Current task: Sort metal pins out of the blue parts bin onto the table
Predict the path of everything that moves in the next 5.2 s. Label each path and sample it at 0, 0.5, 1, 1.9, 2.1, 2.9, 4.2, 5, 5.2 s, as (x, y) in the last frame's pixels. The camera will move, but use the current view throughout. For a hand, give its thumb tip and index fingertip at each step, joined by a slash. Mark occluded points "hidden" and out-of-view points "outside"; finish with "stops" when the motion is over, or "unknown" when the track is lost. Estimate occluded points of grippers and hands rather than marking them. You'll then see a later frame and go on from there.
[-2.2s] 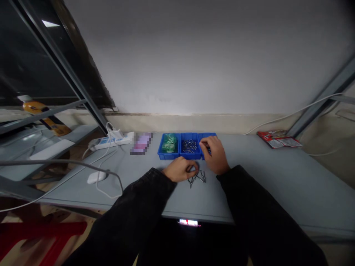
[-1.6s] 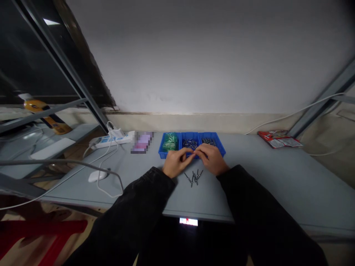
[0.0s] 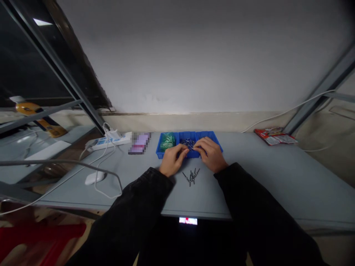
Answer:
small metal pin: hidden hidden hidden hidden hidden (199, 170) (190, 151) stops
left hand: (188, 151)/(189, 152) (188, 151)/(188, 155) (189, 151)/(188, 153) (199, 177)/(200, 170) (200, 177)/(199, 169) (201, 176)/(198, 169) (191, 151)/(187, 154) (191, 153)/(191, 158) (190, 152)/(189, 158)
right hand: (195, 146)/(195, 151) (194, 149)/(194, 154) (195, 147)/(195, 151) (198, 143)/(197, 140) (197, 143)/(196, 141) (197, 144)/(195, 141) (193, 151)/(191, 154) (194, 150)/(193, 155) (193, 152)/(192, 152)

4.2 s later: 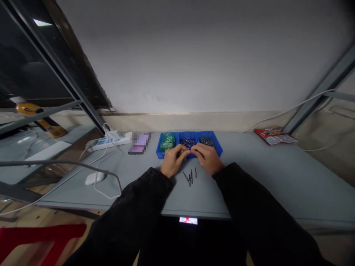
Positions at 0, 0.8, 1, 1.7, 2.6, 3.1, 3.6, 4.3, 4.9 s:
small metal pin: hidden hidden hidden hidden hidden hidden hidden (200, 171) (196, 162)
left hand: (191, 151)/(187, 154) (191, 153)/(191, 158) (190, 153)/(190, 158) (190, 153)/(191, 156) (190, 152)/(190, 153) (190, 153)/(190, 155) (196, 169)/(198, 168) (195, 168)/(194, 169) unknown
right hand: (193, 151)/(191, 154) (194, 150)/(193, 155) (193, 152)/(192, 152) (193, 149)/(193, 151) (195, 147)/(194, 151) (215, 139)/(210, 140) (201, 142)/(198, 143) (199, 144)/(197, 145) (143, 213)/(131, 191)

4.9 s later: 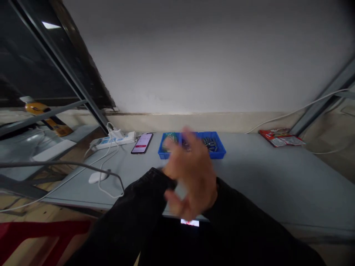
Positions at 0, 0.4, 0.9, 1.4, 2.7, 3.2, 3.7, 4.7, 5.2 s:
small metal pin: (197, 163) (194, 157) (191, 150) (193, 151) (193, 149) (194, 148) hidden hidden hidden
small metal pin: hidden hidden hidden hidden hidden hidden hidden (197, 157) (193, 151)
right hand: (142, 215)/(130, 192) (187, 151)/(183, 148) (196, 150)/(193, 151) (195, 150)/(195, 152) (196, 149)/(196, 153) (197, 147)/(197, 151) (205, 139)/(204, 134) (197, 148)/(201, 155) (194, 150)/(194, 154)

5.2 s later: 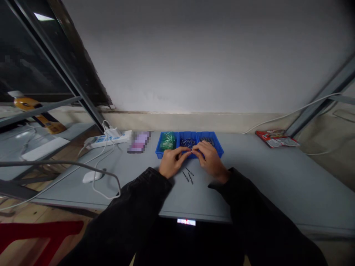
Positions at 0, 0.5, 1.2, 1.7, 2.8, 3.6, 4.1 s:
right hand: (194, 151)/(193, 154) (192, 148)/(193, 152) (192, 148)/(191, 149) (192, 148)/(191, 149) (191, 149)/(192, 153) (192, 148)/(191, 150) (195, 145)/(195, 147)

